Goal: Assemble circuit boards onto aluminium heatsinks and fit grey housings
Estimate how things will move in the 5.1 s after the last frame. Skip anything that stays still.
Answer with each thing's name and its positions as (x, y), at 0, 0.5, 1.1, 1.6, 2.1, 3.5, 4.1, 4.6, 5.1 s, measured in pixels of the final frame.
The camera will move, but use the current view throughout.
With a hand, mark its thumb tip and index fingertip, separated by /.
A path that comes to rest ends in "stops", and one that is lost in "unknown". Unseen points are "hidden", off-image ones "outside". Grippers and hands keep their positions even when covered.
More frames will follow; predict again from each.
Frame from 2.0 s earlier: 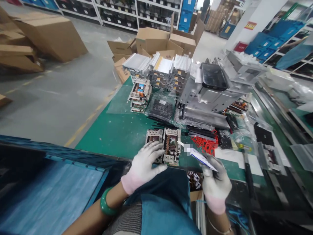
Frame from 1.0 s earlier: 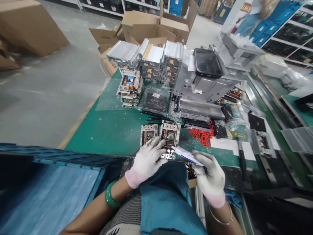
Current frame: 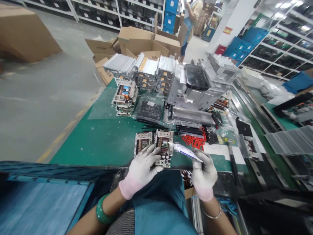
white and blue glue tube: (186, 151) (173, 149) (208, 150) (215, 161) (212, 162) (215, 154) (192, 160) (180, 155) (191, 156)
circuit board with white terminals: (163, 147) (163, 147) (163, 152) (165, 162) (166, 163) (144, 133) (122, 86) (125, 86) (125, 86)
circuit board with white terminals: (143, 144) (143, 144) (143, 144) (143, 144) (143, 144) (143, 144) (143, 144) (144, 149) (141, 152)
left hand: (162, 165)/(160, 158) (163, 165)/(160, 158) (159, 173)/(156, 168) (155, 179)/(153, 176) (157, 183)/(154, 178) (136, 154)/(134, 151) (121, 96)/(112, 85) (145, 167)/(141, 156) (139, 171)/(138, 169)
right hand: (195, 159)/(193, 155) (181, 155)/(176, 151) (222, 156)/(216, 150) (237, 166)/(230, 158) (228, 166)/(224, 160) (227, 150)/(221, 148) (203, 159)/(199, 160) (187, 161)/(184, 157) (199, 162)/(198, 158)

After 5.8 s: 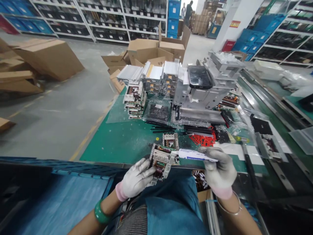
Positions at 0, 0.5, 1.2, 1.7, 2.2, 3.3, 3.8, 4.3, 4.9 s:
white and blue glue tube: (194, 155) (197, 154) (196, 156) (218, 146) (207, 153) (200, 150) (195, 148) (190, 143) (197, 137)
circuit board with white terminals: (161, 163) (165, 166) (169, 171) (140, 143) (117, 119) (120, 119) stops
circuit board with white terminals: (171, 143) (171, 143) (171, 143) (171, 143) (171, 143) (172, 158) stops
left hand: (152, 178)/(154, 177) (154, 180)/(157, 179) (154, 183)/(159, 179) (140, 165)/(140, 164) (120, 127)/(116, 122) (160, 177)/(161, 175) stops
right hand: (206, 158)/(207, 156) (206, 156)/(208, 153) (204, 156)/(200, 153) (228, 139)/(224, 139) (219, 152)/(217, 152) (210, 152)/(210, 148) (201, 146)/(199, 142) (192, 140)/(190, 137) (207, 133)/(203, 130)

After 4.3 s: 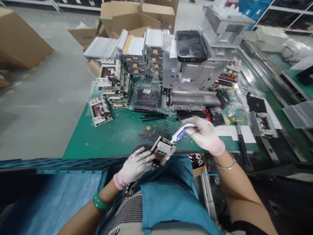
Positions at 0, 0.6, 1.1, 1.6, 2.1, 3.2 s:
white and blue glue tube: (181, 133) (189, 124) (224, 140) (204, 139) (199, 141) (165, 154)
circuit board with white terminals: (162, 151) (162, 150) (159, 142) (158, 147) (161, 150) (153, 148)
left hand: (150, 165)/(153, 165) (151, 166)/(154, 164) (163, 160)/(160, 152) (164, 167)/(158, 153) (166, 163)/(161, 153) (165, 164)/(162, 154)
right hand: (183, 128)/(180, 125) (199, 119)/(196, 116) (230, 140)/(229, 136) (207, 137)/(205, 134) (206, 141)/(203, 135) (173, 154)/(167, 153)

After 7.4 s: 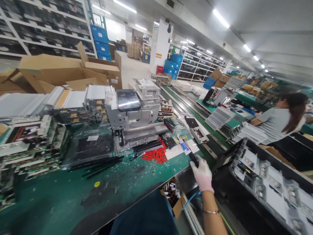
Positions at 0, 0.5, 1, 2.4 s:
right hand: (193, 161)/(195, 156) (198, 141)/(198, 136) (188, 133)/(190, 132) (184, 128)/(185, 127)

